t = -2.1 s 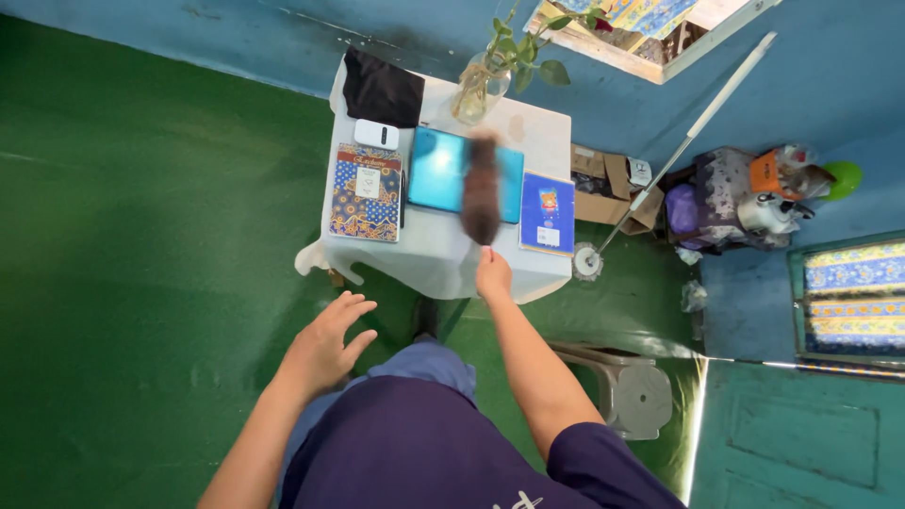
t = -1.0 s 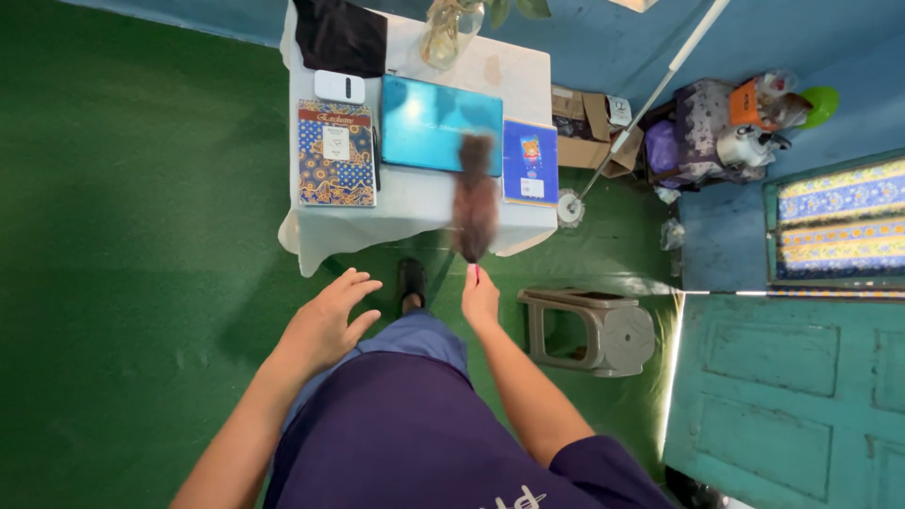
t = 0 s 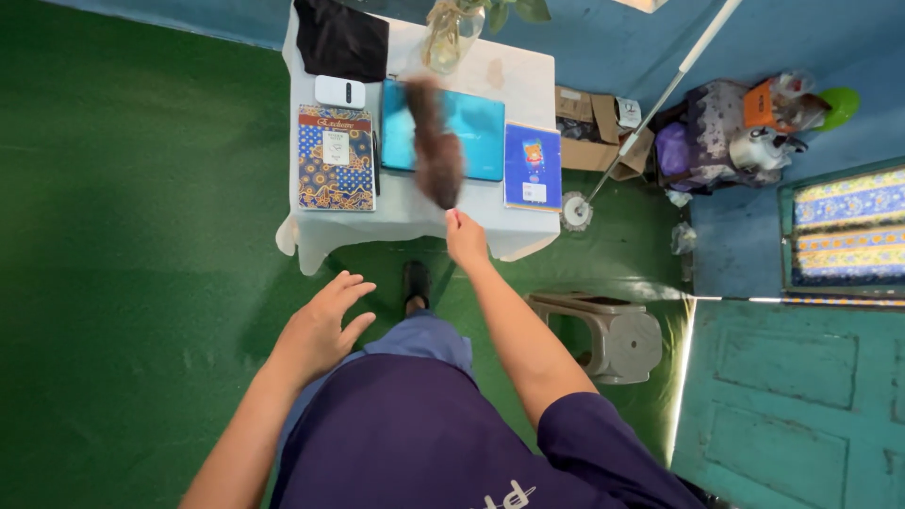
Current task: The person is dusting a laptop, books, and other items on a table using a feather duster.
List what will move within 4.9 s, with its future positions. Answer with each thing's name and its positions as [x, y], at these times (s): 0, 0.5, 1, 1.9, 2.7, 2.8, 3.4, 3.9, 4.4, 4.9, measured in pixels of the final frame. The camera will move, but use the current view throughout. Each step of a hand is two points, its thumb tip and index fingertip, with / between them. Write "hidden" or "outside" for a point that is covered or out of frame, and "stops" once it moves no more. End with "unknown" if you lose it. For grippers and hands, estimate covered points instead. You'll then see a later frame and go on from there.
brown feather duster with red handle: [436, 151] [473, 188] [526, 173] [541, 107] [488, 137] [488, 137] [488, 137] hidden hidden hidden
left hand: [369, 319]/[368, 287] [400, 319]/[402, 288] [477, 283]/[480, 258] [486, 246]/[478, 226] [288, 459]/[260, 435] outside outside outside outside outside
right hand: [452, 209]/[453, 216] [478, 255]/[475, 258] [517, 239]/[513, 241] [518, 189]/[528, 174] [358, 272]/[348, 240] [273, 324]/[244, 292] outside outside outside outside

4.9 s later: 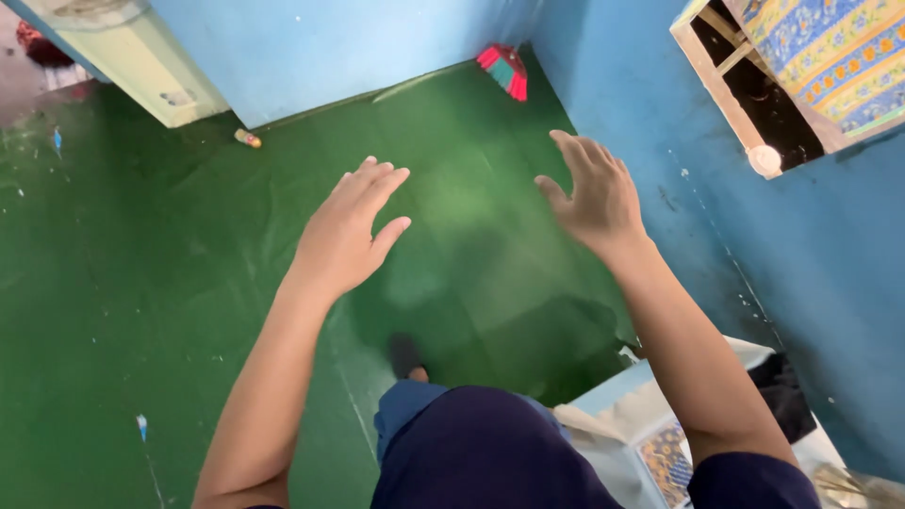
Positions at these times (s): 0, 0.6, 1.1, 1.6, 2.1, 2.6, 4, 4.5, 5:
black cloth: [782, 396] [782, 396] [782, 396] [782, 396] [782, 396] [782, 396] hidden [769, 427] [825, 442]
left hand: [406, 222]/[403, 171] [411, 148]/[414, 100] [470, 118]/[471, 71] [466, 44]/outside outside outside [642, 375]/[667, 385] [731, 443]/[755, 442] [808, 455]/[833, 463]
right hand: [541, 181]/[558, 132] [527, 134]/[547, 88] [562, 86]/[578, 41] [550, 22]/outside [609, 11]/outside [627, 80]/[674, 62] [590, 459]/[618, 493] [588, 466]/[598, 492] [663, 496]/outside

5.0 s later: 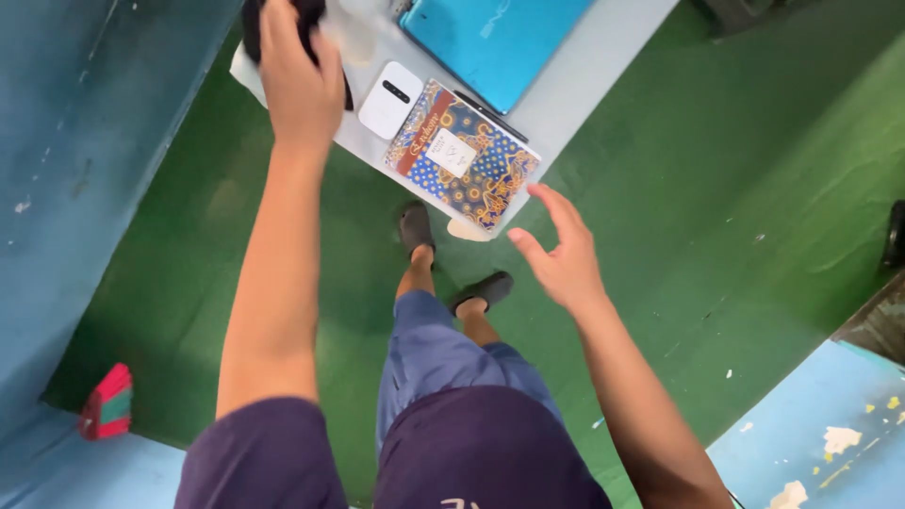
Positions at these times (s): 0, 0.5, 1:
black cloth: [283, 25] [530, 196] [594, 226]
batik-patterned notebook: [462, 158] [446, 129] [427, 156]
left hand: [320, 35]/outside [415, 142]/[374, 128] [404, 179]/[390, 166]
right hand: [513, 231]/[532, 186] [544, 212]/[530, 204] [585, 241]/[586, 222]

